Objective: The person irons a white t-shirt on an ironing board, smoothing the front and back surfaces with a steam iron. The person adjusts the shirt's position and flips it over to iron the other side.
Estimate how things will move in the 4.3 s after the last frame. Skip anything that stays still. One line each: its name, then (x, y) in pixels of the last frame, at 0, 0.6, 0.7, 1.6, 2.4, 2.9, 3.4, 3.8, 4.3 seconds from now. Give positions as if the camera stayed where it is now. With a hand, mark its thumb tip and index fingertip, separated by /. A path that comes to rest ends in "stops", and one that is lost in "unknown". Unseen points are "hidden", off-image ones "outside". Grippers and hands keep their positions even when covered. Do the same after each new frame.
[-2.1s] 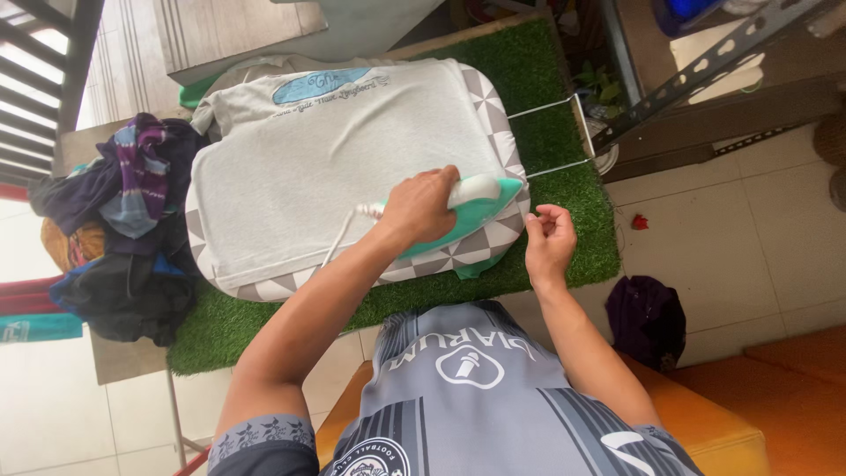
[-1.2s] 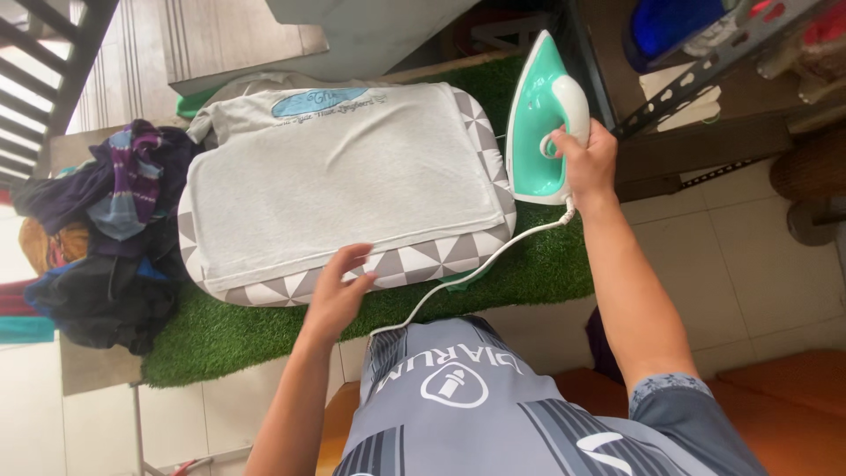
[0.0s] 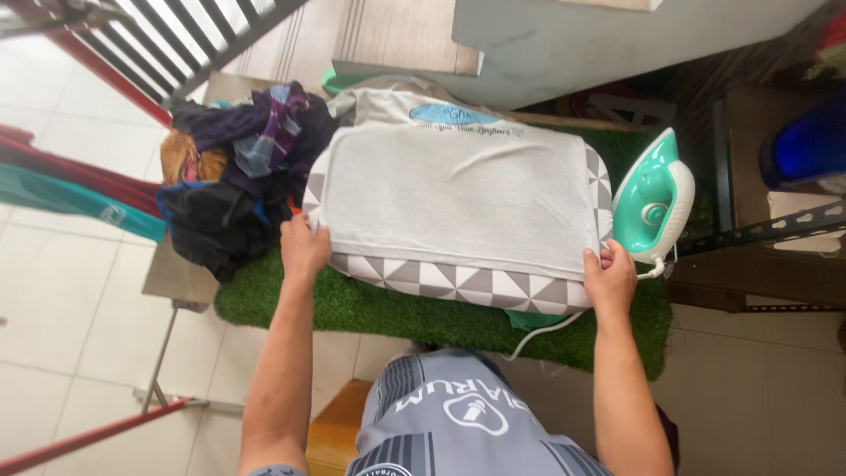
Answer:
white t-shirt with surfboard print: (456, 172) (465, 178) (467, 176) (455, 237) (455, 205) (458, 207) (456, 208) (455, 210) (461, 223)
left hand: (326, 227)/(304, 215) (339, 220)/(331, 217) (338, 223)/(333, 223) (309, 361)/(316, 344) (338, 276)/(329, 256) (332, 274)/(335, 262) (326, 274)/(332, 269) (315, 285)/(324, 281) (329, 297)/(334, 295)
right hand: (586, 252)/(606, 241) (598, 246)/(605, 246) (600, 245)/(605, 246) (595, 388)/(585, 386) (560, 327)/(562, 320) (565, 319)/(572, 319) (573, 313)/(575, 307) (589, 331)/(584, 326) (577, 341)/(579, 343)

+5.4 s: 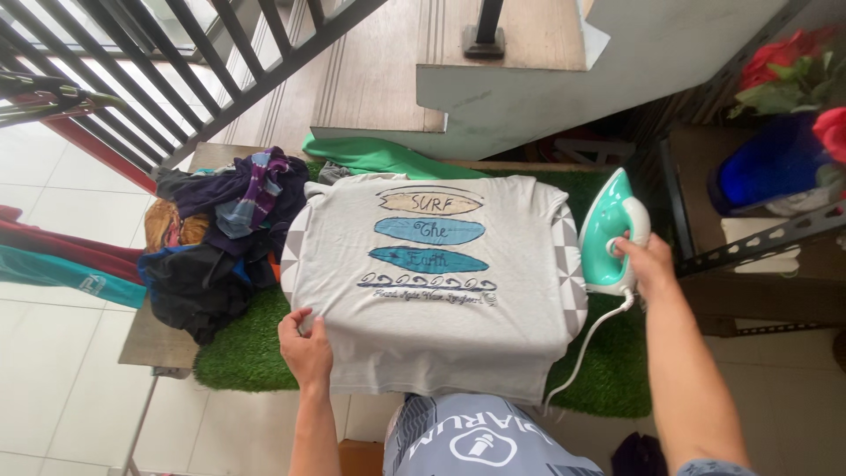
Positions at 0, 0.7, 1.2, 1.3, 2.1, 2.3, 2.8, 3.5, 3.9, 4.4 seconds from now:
teal and white iron: (613, 235) (581, 306) (342, 362) (325, 339) (312, 273) (302, 252) (302, 252) (311, 251) (307, 246) (315, 258)
white t-shirt with surfboard print: (430, 278) (415, 282) (415, 282) (415, 282) (415, 282) (417, 263) (421, 278) (419, 280) (418, 274) (430, 277)
left hand: (318, 319)/(309, 313) (558, 378)/(536, 321) (339, 346)/(322, 338) (324, 323)/(308, 319) (323, 254)/(323, 255) (315, 242)/(316, 246) (311, 241)/(312, 242) (311, 240)/(304, 245) (304, 229)/(302, 240) (315, 242)/(312, 253)
right hand: (617, 241)/(624, 236) (676, 434)/(557, 315) (448, 290)/(438, 257) (445, 273)/(442, 241) (364, 199)/(360, 185) (335, 191)/(335, 175) (333, 184)/(338, 182) (332, 182)/(336, 182) (329, 182)/(332, 178) (304, 213)/(306, 209)

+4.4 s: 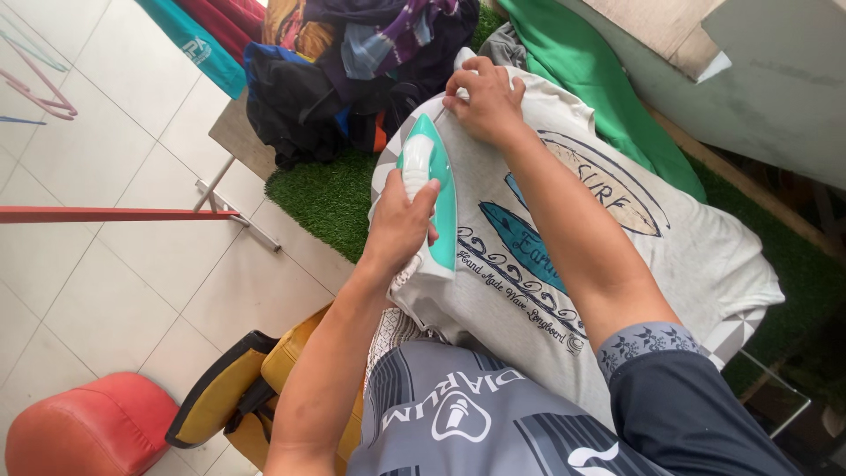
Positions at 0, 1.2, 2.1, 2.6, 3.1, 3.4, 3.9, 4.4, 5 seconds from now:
teal and white iron: (424, 192) (467, 229) (527, 235) (544, 246) (552, 264) (539, 299) (550, 310) (585, 294) (581, 325)
white t-shirt with surfboard print: (526, 264) (525, 261) (530, 267) (529, 269) (501, 243) (494, 236) (493, 243) (493, 240) (493, 253)
left hand: (437, 183)/(424, 185) (487, 221)/(474, 211) (551, 235)/(533, 218) (566, 248)/(547, 227) (577, 267)/(553, 248) (566, 307)/(547, 277) (578, 321)/(562, 288) (609, 309)/(585, 278) (603, 341)/(591, 302)
right hand: (444, 103)/(449, 98) (592, 132)/(596, 137) (649, 170)/(647, 176) (659, 170)/(656, 176) (697, 207)/(691, 214) (706, 207)/(697, 213) (695, 210)/(692, 216) (704, 212)/(700, 217) (743, 267)/(754, 279)

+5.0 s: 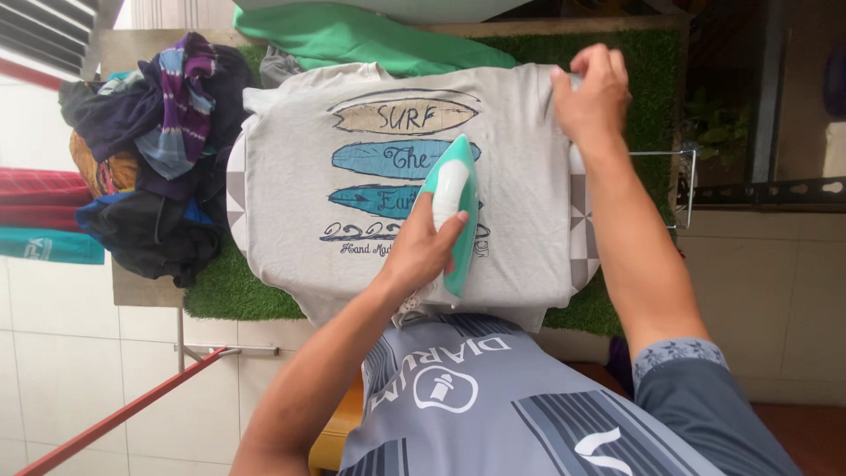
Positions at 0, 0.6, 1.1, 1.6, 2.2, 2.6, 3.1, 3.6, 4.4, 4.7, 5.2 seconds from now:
teal and white iron: (449, 214) (459, 209) (472, 199) (492, 223) (539, 233) (532, 219) (458, 217) (292, 235) (260, 260) (279, 231) (275, 226)
left hand: (465, 212)/(451, 191) (478, 206)/(461, 190) (496, 198)/(476, 197) (518, 222)/(498, 216) (583, 228)/(553, 225) (579, 214)/(549, 212) (482, 217)/(460, 208) (283, 217)/(276, 218) (253, 254)/(246, 250) (270, 213)/(260, 215) (270, 209)/(261, 209)
right hand: (556, 69)/(575, 70) (571, 97)/(577, 112) (573, 97)/(583, 106) (583, 93)/(589, 106) (579, 89)/(586, 99) (582, 88)/(588, 100) (586, 82)/(589, 95) (583, 82)/(587, 93) (613, 80)/(612, 85) (617, 83)/(617, 87) (629, 102)/(623, 107)

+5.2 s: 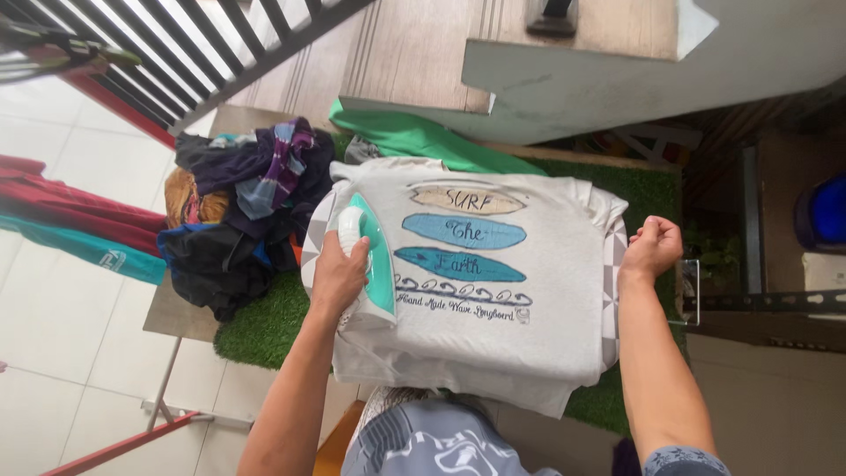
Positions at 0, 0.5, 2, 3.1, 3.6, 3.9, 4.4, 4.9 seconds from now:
teal and white iron: (362, 258) (362, 259) (405, 269) (405, 302) (426, 310) (436, 324) (362, 339) (257, 364)
left hand: (365, 242)/(352, 243) (376, 252)/(357, 240) (398, 263)/(391, 225) (388, 285)/(394, 272) (411, 292)/(418, 275) (419, 301)/(430, 294) (340, 319)/(351, 320) (232, 356)/(236, 340)
right hand: (652, 218)/(647, 222) (639, 345)/(642, 341) (532, 333)/(562, 304) (583, 311)/(606, 302) (595, 307)/(600, 313) stops

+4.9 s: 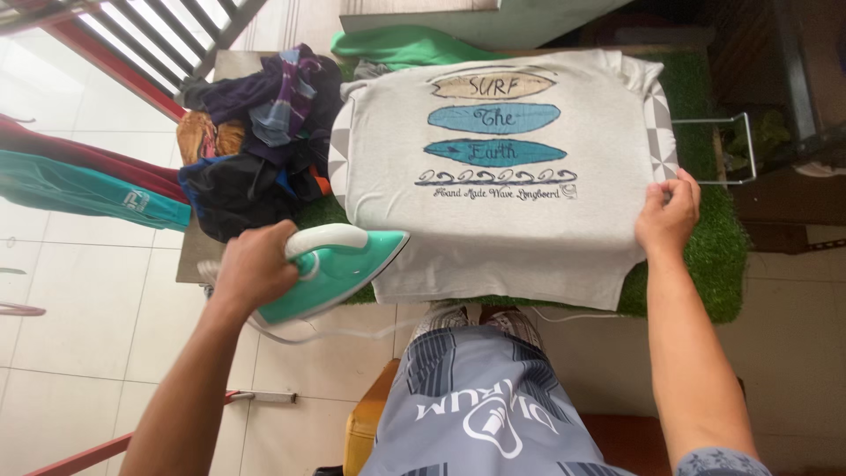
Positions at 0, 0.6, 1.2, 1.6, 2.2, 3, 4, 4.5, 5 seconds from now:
teal and white iron: (321, 268) (466, 190) (403, 176) (406, 198) (387, 196) (374, 149) (363, 179) (377, 157) (393, 179)
left hand: (295, 261)/(298, 243) (490, 221)/(485, 173) (362, 233)/(362, 229) (363, 248)/(364, 242) (363, 250)/(368, 229) (367, 265)/(369, 251) (359, 255)/(360, 257) (350, 250)/(344, 250) (410, 174)/(368, 152)
right hand: (654, 184)/(659, 190) (493, 186)/(505, 151) (412, 173)/(409, 123) (415, 197)/(405, 147) (393, 195)/(393, 141) (372, 141)/(390, 96) (355, 174)/(377, 114) (364, 148)/(395, 98) (588, 182)/(599, 153)

